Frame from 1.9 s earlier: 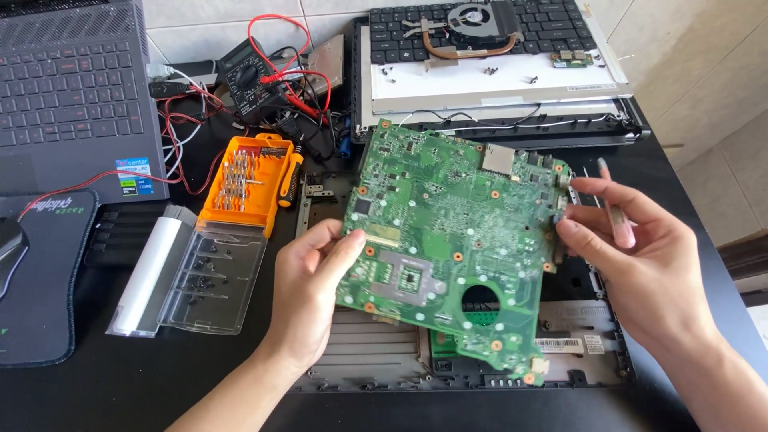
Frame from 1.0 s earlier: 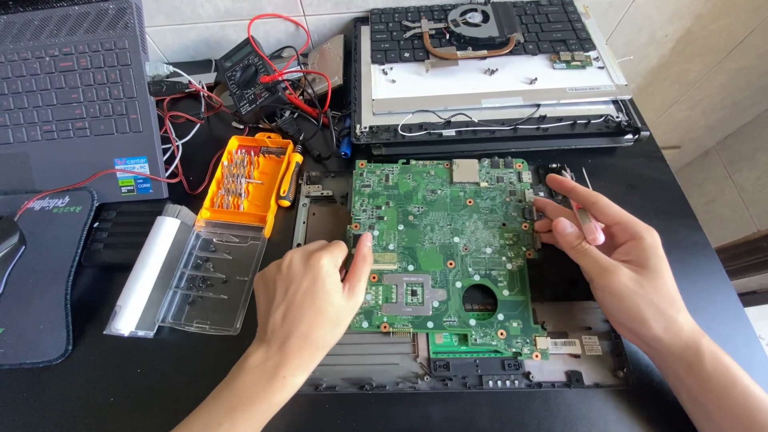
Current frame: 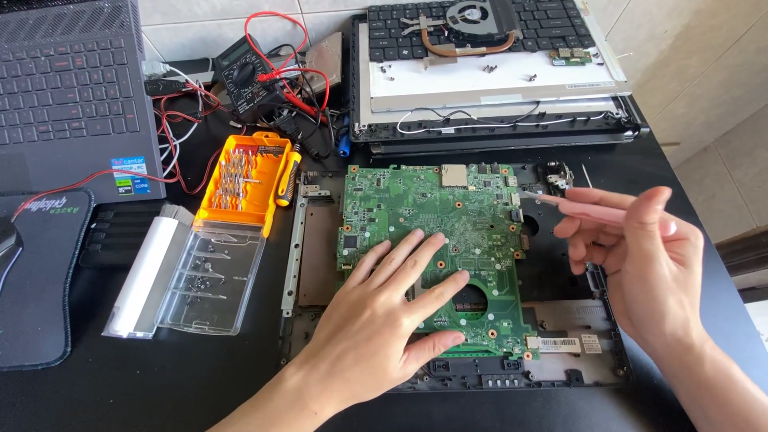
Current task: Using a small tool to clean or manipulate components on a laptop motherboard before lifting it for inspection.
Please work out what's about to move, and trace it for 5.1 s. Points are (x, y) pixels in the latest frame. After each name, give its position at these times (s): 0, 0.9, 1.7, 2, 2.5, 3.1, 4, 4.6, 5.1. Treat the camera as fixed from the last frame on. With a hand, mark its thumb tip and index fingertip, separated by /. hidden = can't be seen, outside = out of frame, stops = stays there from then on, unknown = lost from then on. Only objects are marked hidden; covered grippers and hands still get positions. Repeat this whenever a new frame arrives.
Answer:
small pink cleaning brush: (598, 212) (600, 237) stops
right hand: (655, 187)/(567, 203) (565, 207)/(549, 244) (563, 204)/(547, 243) (561, 208)/(545, 244) (568, 199)/(547, 237) (567, 201)/(547, 240) (567, 201)/(546, 244) (570, 199)/(545, 235) (570, 199)/(548, 250)

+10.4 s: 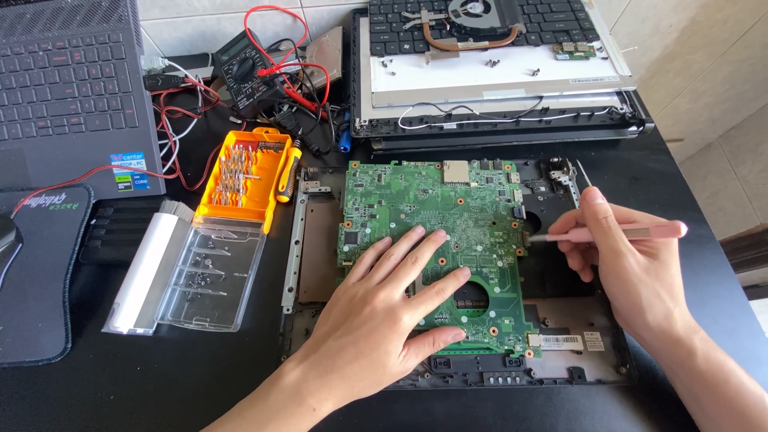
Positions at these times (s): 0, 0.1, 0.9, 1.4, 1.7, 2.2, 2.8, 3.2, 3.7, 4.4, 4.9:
green laptop motherboard: (432, 251) (432, 251) (436, 256) (436, 254) (436, 254) (440, 254) (446, 246) (448, 231) (401, 199) (399, 206) (398, 207)
small pink cleaning brush: (607, 233) (607, 233) (623, 237) (626, 240) (610, 240) (623, 231) (637, 228) (654, 223) (609, 256) (578, 267) (576, 267)
left hand: (461, 331)/(467, 271) (461, 331)/(467, 270) (405, 258)/(381, 210) (392, 254)/(360, 200) (381, 246)/(360, 203) (327, 221)/(322, 197) (349, 232)/(355, 188) (368, 236)/(369, 194) (319, 213)/(308, 177) (317, 215)/(317, 185) (316, 214)/(317, 185)
right hand: (585, 188)/(553, 241) (584, 189)/(553, 239) (615, 188)/(581, 252) (641, 190)/(580, 250) (605, 193)/(561, 248) (618, 184)/(584, 235) (634, 179)/(592, 226) (661, 174)/(607, 219) (579, 214)/(559, 275) (539, 236)/(531, 283) (536, 235)/(529, 282)

